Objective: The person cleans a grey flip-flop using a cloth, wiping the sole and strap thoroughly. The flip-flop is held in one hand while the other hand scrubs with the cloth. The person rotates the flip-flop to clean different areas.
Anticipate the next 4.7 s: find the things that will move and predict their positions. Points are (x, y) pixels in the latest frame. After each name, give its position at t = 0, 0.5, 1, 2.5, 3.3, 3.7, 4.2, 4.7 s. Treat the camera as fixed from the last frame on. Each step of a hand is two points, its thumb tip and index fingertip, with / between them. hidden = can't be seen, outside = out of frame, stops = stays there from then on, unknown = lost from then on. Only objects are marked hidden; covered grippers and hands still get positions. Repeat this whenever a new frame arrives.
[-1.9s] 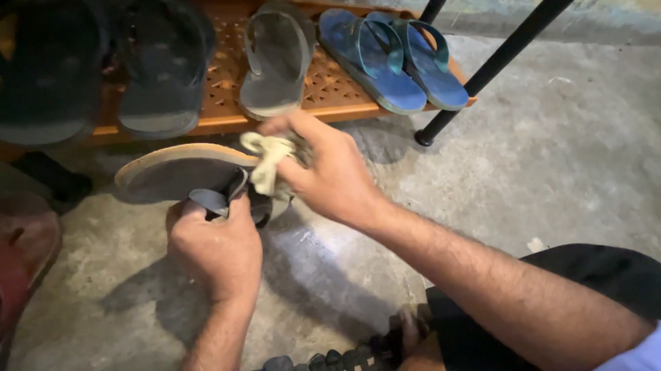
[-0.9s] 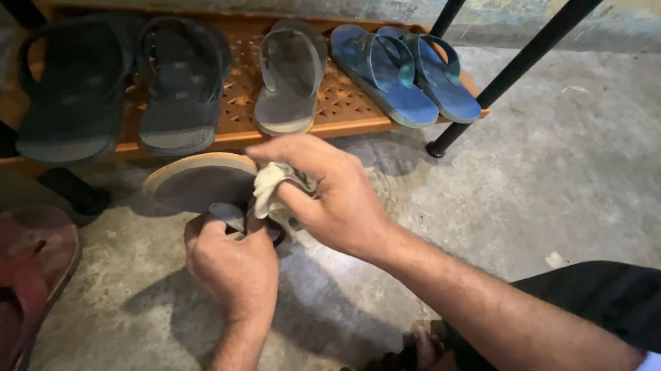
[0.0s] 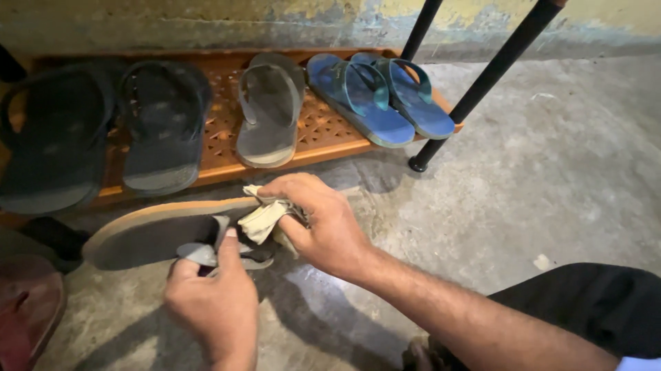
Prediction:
grey flip-flop with orange edge: (186, 234) (172, 235) (223, 213) (254, 224) (229, 231) (218, 236) (243, 234) (228, 223)
pale yellow cloth: (265, 217) (292, 239) (276, 183) (317, 232) (317, 247) (311, 253) (305, 197) (325, 228)
left hand: (231, 232)/(221, 242) (209, 230)/(199, 240) (247, 250)/(221, 239) (248, 239)/(197, 242) (243, 250)/(233, 249) (231, 251)/(211, 243) (249, 253)/(225, 253) (244, 241)/(236, 245)
right hand: (286, 214)/(270, 191) (303, 226)/(297, 217) (287, 176)/(271, 146) (321, 205)/(312, 194) (315, 220)/(302, 209) (318, 229)/(308, 212) (309, 199)/(298, 176) (329, 222)/(319, 214)

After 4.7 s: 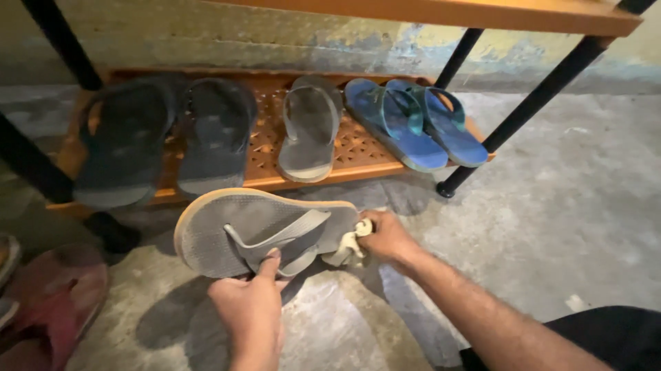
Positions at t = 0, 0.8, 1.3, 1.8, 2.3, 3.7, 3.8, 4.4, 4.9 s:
grey flip-flop with orange edge: (264, 231) (284, 231) (276, 234) (269, 236) (266, 246) (289, 272) (292, 269) (286, 274) (285, 273)
pale yellow cloth: (351, 244) (342, 239) (313, 256) (290, 263) (301, 246) (331, 239) (351, 226) (325, 249) (327, 251)
left hand: (278, 249)/(269, 253) (279, 246)/(273, 261) (277, 255)/(275, 265) (276, 259)/(271, 263) (280, 264)/(278, 262) (272, 274)/(274, 273) (270, 275)/(274, 273) (269, 276)/(271, 269) (275, 277)/(275, 270)
right hand: (355, 239)/(347, 230) (352, 243)/(349, 228) (317, 258)/(315, 252) (315, 252)/(309, 248) (317, 255)/(309, 249) (347, 245)/(340, 228) (362, 228)/(360, 210) (348, 256)/(336, 220) (339, 256)/(335, 240)

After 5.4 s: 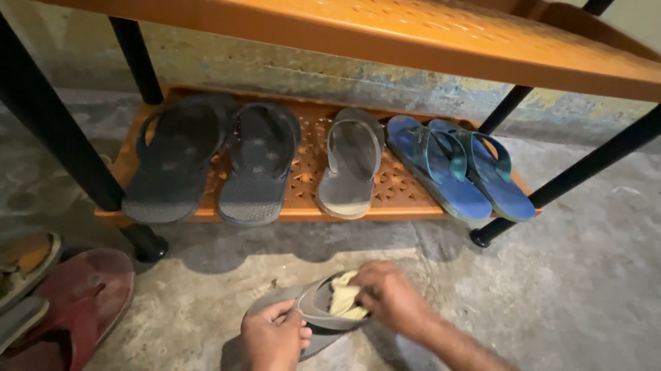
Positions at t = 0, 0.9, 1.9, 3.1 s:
right hand: (361, 300)/(350, 286) (357, 316)/(348, 301) (348, 310)/(350, 295) (354, 326)/(340, 308)

